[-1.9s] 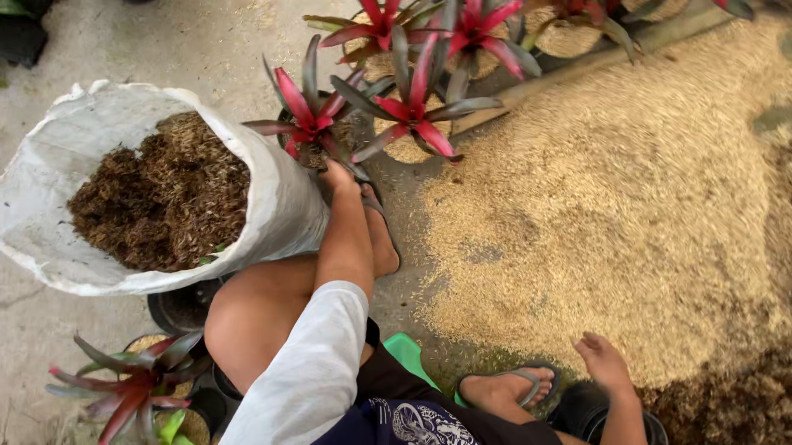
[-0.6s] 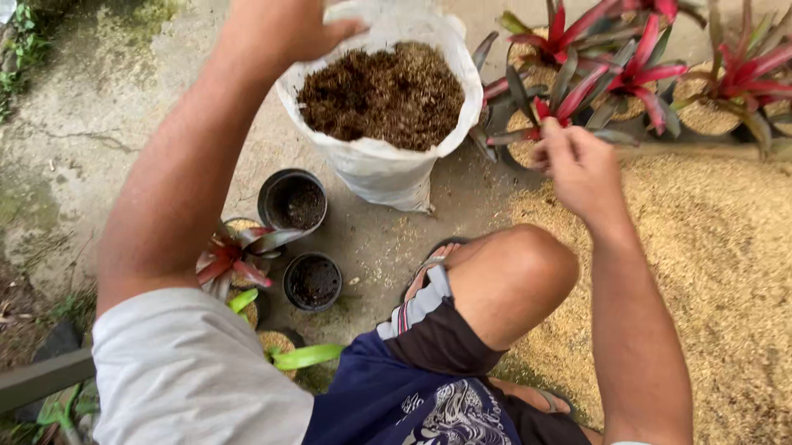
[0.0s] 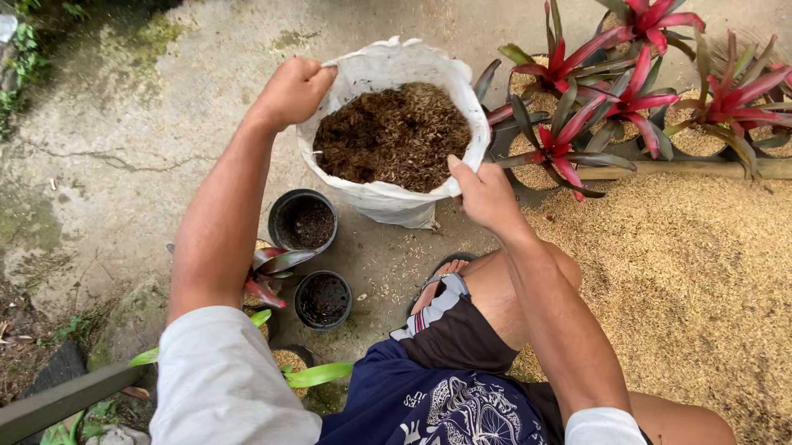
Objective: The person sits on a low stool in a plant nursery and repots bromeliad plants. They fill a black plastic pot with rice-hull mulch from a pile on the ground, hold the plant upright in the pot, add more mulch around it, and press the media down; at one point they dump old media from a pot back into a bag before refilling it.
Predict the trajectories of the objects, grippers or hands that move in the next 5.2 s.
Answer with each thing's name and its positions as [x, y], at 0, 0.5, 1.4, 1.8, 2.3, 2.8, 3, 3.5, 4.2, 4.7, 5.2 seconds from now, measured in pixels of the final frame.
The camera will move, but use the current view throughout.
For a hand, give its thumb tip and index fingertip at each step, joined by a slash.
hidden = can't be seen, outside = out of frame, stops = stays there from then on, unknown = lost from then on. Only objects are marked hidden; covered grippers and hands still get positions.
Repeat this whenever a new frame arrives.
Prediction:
white sack of old potting media: [394, 136] [369, 110] [367, 150] stops
red and green bromeliad: [497, 114] [497, 114] [497, 114] [497, 114] [480, 115] [561, 38] [724, 101] outside outside outside outside
black plastic pot: [497, 138] [497, 138] [497, 138] [497, 138] [479, 130] [553, 64] [696, 140] outside outside outside outside
left hand: [332, 71]/[323, 92] [269, 48]/[270, 74] [328, 126]/[320, 109] [450, 190]/[446, 186] [427, 142]/[418, 140] [463, 76]/[469, 69] [574, 88]/[577, 93] [656, 289]/[652, 249] [621, 340]/[653, 290] [656, 245]/[692, 295] [671, 132]/[711, 136]
right hand: [453, 160]/[453, 190] [459, 127]/[450, 155] [493, 164]/[496, 186] [634, 267]/[617, 283] [600, 333]/[585, 342] [602, 275]/[594, 284] [623, 261]/[661, 248] [652, 342]/[720, 334] [635, 354]/[678, 335] [689, 356]/[763, 329] outside

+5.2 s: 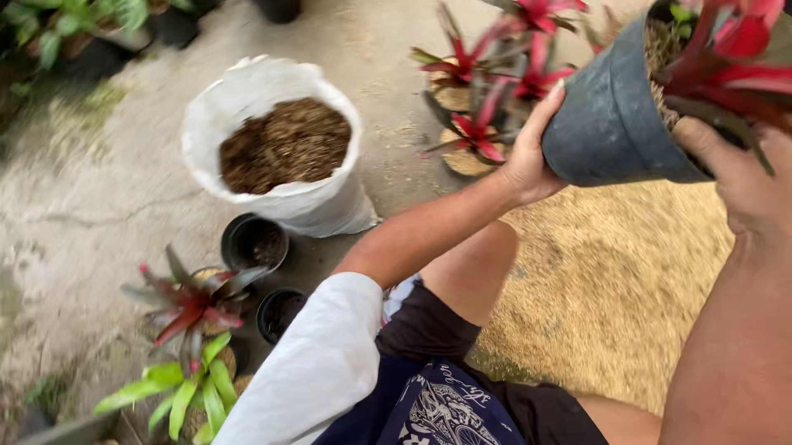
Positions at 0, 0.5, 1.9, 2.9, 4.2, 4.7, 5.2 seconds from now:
red and green bromeliad: [730, 62] [294, 15] [382, 61] [377, 69] [339, 28] [534, 134] [684, 216]
black plastic pot: [625, 117] [224, 80] [251, 118] [157, 90] [162, 110] [151, 85] [280, 71]
left hand: [547, 90]/[590, 90] [165, 83]/[213, 60] [265, 132]/[187, 55] [115, 101]/[56, 29] [83, 119]/[81, 75] [42, 119]/[71, 64] [205, 62]/[273, 3]
right hand: [665, 135]/[685, 87] [265, 66]/[269, 22] [350, 89]/[363, 83] [350, 96]/[361, 86] [310, 36]/[328, 20] unknown

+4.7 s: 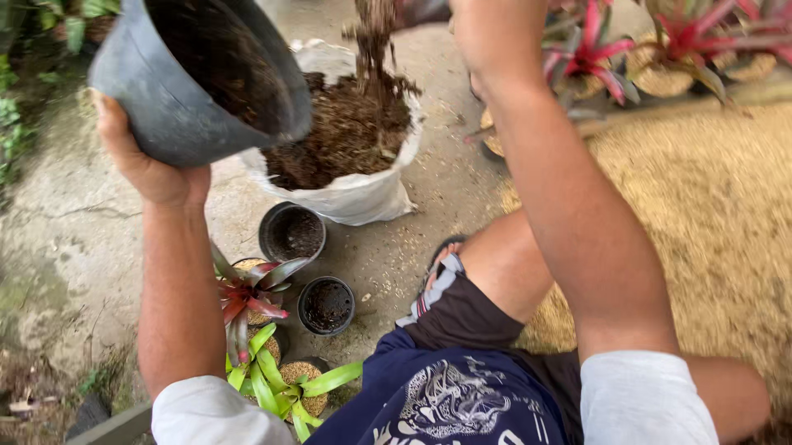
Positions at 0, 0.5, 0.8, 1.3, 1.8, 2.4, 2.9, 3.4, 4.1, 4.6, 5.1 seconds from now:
red and green bromeliad: [620, 120] [761, 200] outside [731, 330] [718, 295] [651, 231] [650, 250] [658, 232] [574, 119] [596, 115] [593, 115]
black plastic pot: [200, 74] [352, 56] [552, 148] [532, 248] [566, 257] stops
left hand: [102, 115]/[119, 54] [281, 49]/outside [480, 139]/[524, 127] [522, 245]/[513, 245] [622, 314]/[629, 242] [650, 265]/[649, 247] [654, 294]/[652, 263] [678, 267]/[667, 229] [607, 147]/[594, 93] [620, 146]/[609, 92] [619, 144]/[605, 89]

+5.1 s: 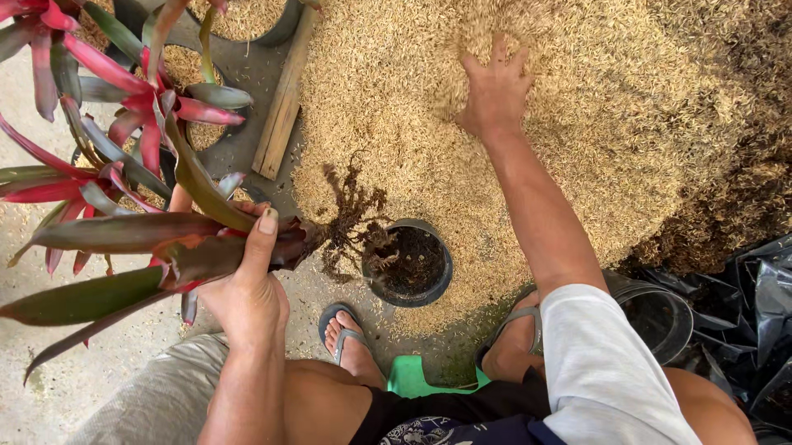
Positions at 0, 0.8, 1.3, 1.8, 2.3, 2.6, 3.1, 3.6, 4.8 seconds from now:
red and green bromeliad: [204, 247] [183, 265] [204, 251] [196, 249] [175, 255] [165, 263] [198, 270] [213, 282] [360, 243]
left hand: [274, 220]/[184, 185] [255, 234]/[154, 208] [269, 206]/[225, 213] [260, 220]/[179, 199] [245, 224]/[149, 200] [236, 235]/[135, 210] [259, 241]/[148, 221] [273, 259]/[175, 237] [392, 238]/[357, 224]
right hand: [455, 122]/[463, 56] [492, 160]/[529, 139] [419, 261]/[431, 203] [503, 203]/[525, 196] [467, 150]/[519, 152] [490, 166]/[492, 159] [431, 242]/[438, 195] [432, 229]/[452, 206] [433, 236]/[433, 216]

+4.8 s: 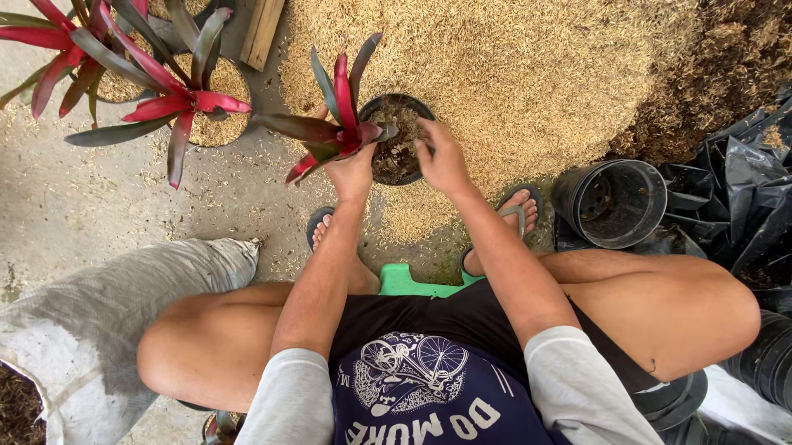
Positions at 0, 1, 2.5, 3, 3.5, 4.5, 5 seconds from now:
red and green bromeliad: [346, 136] [391, 139] [394, 182] [400, 176] [399, 175] [397, 185] [403, 183]
left hand: [377, 131]/[343, 116] [415, 147]/[396, 117] [390, 175]/[396, 162] [396, 170]/[405, 155] [395, 173]/[404, 153] [399, 187]/[408, 167] [406, 180]/[414, 163]
right hand: [418, 142]/[418, 123] [387, 148]/[388, 124] [468, 85]/[473, 89] [431, 123]/[430, 110] [531, 73]/[559, 79] [454, 70]/[442, 28] [443, 112]/[445, 67]

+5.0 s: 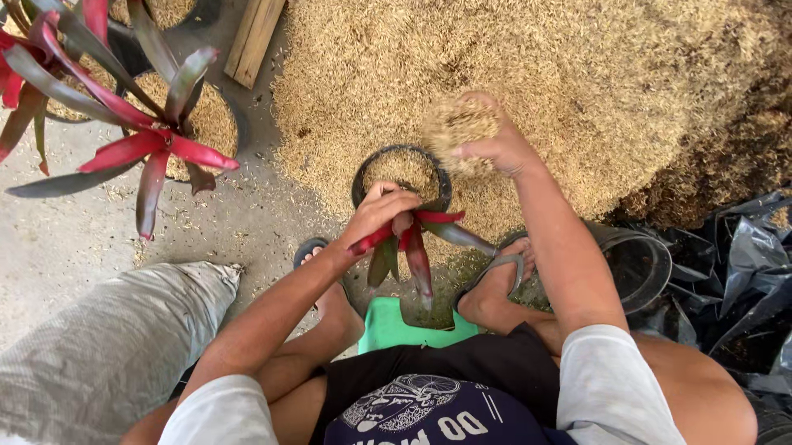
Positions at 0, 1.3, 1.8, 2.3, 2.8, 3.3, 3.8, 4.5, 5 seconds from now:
red and green bromeliad: [403, 225] [399, 235] [398, 199] [394, 171] [403, 180] [400, 222] [407, 243] [418, 236] [405, 243]
left hand: [407, 221]/[417, 204] [401, 230]/[413, 212] [409, 198]/[413, 189] [407, 182]/[408, 161] [406, 187]/[406, 175] [404, 216]/[413, 199] [410, 229]/[422, 215] [416, 226]/[429, 211] [409, 229]/[420, 213]
right hand: [454, 152]/[460, 97] [462, 112]/[522, 90] [441, 186]/[468, 135] [419, 222]/[446, 176] [431, 212]/[438, 190] [455, 138]/[504, 129] [458, 149]/[488, 104] [422, 174]/[420, 148] [384, 147]/[358, 113]

